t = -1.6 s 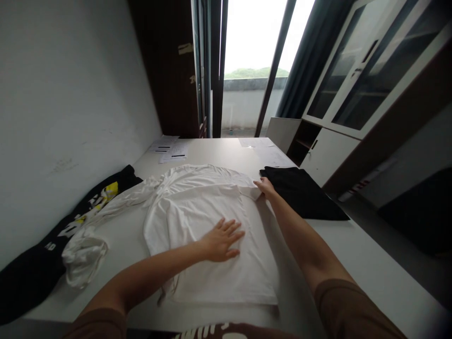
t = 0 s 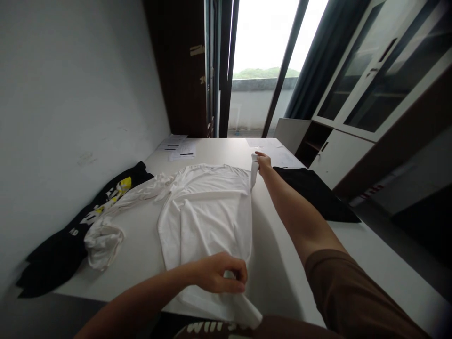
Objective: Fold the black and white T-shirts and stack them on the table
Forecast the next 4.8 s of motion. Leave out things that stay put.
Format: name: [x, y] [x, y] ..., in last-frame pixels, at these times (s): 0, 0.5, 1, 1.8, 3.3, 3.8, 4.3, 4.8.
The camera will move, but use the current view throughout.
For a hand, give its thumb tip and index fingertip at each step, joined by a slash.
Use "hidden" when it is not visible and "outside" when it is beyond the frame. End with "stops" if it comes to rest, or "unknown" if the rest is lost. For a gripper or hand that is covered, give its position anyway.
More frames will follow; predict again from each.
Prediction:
white T-shirt: [208, 223] [199, 227] [202, 224] [212, 213] [210, 219] [208, 219] [205, 217] [213, 216]
left hand: [248, 291]/[238, 286] [199, 259]/[198, 263] [214, 258]/[216, 257] [211, 225]/[216, 220] [190, 217]/[194, 216] [191, 241]/[192, 241] [194, 227]/[193, 229] [187, 220]/[189, 206]
right hand: [254, 157]/[255, 152] [200, 167]/[199, 163] [233, 176]/[239, 172] [243, 175]/[243, 171] [193, 188]/[191, 185] [171, 193]/[172, 184] unknown

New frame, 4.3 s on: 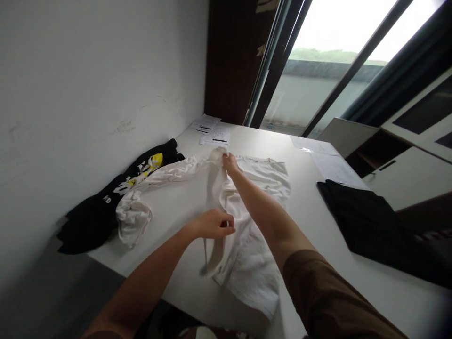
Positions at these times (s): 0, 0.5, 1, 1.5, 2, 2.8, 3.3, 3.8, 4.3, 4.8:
white T-shirt: [247, 226] [249, 221] [235, 223] [259, 219] [252, 225] [257, 231] [253, 230] [253, 222] [252, 215] [257, 217]
left hand: [233, 234]/[230, 235] [222, 221]/[225, 205] [189, 191]/[193, 181] [259, 261]/[269, 252] [271, 298]/[291, 299] [247, 248]/[249, 240] [243, 178]/[241, 171] [248, 165]/[249, 161] [242, 159]/[242, 157] [255, 194]/[257, 186]

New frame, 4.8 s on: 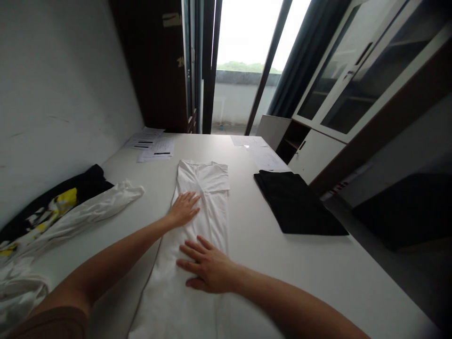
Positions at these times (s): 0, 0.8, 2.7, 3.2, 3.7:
white T-shirt: [196, 232] [189, 244] [192, 236] stops
left hand: [197, 205]/[199, 195] [144, 277]/[164, 263] unknown
right hand: [189, 287]/[178, 263] [217, 314]/[197, 297] [208, 191]/[209, 190] [224, 201]/[229, 199] [211, 207]/[218, 204]

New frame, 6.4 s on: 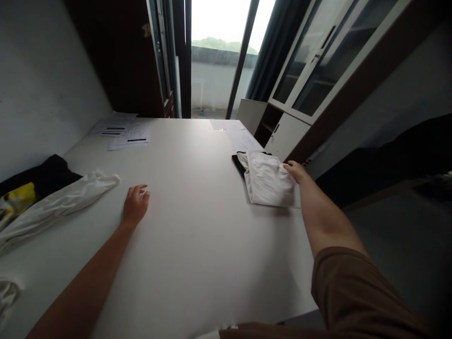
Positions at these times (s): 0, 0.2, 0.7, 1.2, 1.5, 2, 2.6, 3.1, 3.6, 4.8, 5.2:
white T-shirt: [42, 213] [42, 213] [42, 213] [42, 213] [42, 213] [42, 213] [42, 213] [17, 237] hidden [181, 246] [184, 244]
left hand: [147, 192]/[148, 187] [148, 193]/[149, 187] [150, 194]/[151, 188] [153, 195]/[154, 188] [154, 195]/[155, 189] [153, 196]/[155, 190] [132, 190]/[137, 187] [66, 216]/[58, 209] unknown

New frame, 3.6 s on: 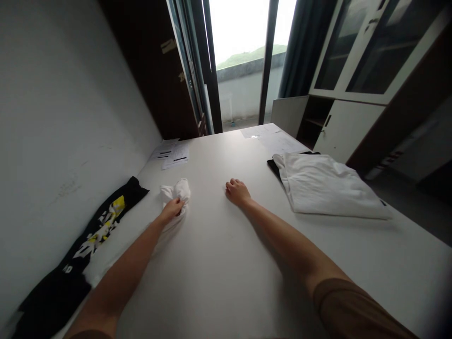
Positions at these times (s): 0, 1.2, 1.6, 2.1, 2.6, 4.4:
right hand: [229, 190]/[228, 190] [222, 198]/[224, 199] [221, 197]/[223, 196] [224, 186]/[224, 188] [202, 209]/[201, 211] [216, 191]/[212, 190]

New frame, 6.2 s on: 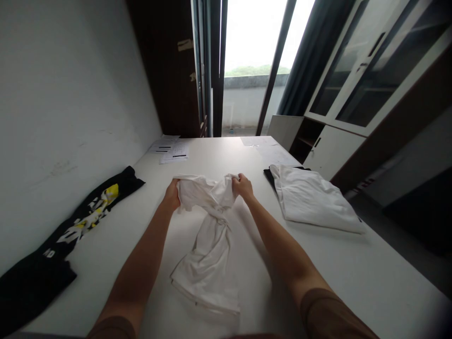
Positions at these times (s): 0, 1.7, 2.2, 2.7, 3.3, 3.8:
white T-shirt: [210, 235] [189, 180] [178, 120] [210, 254] [209, 252] [208, 239]
left hand: [182, 176]/[185, 178] [50, 110]/[55, 120] unknown
right hand: [234, 177]/[235, 179] [317, 106]/[313, 111] outside [258, 162]/[258, 167] [230, 195]/[229, 190] [226, 188]/[227, 183]

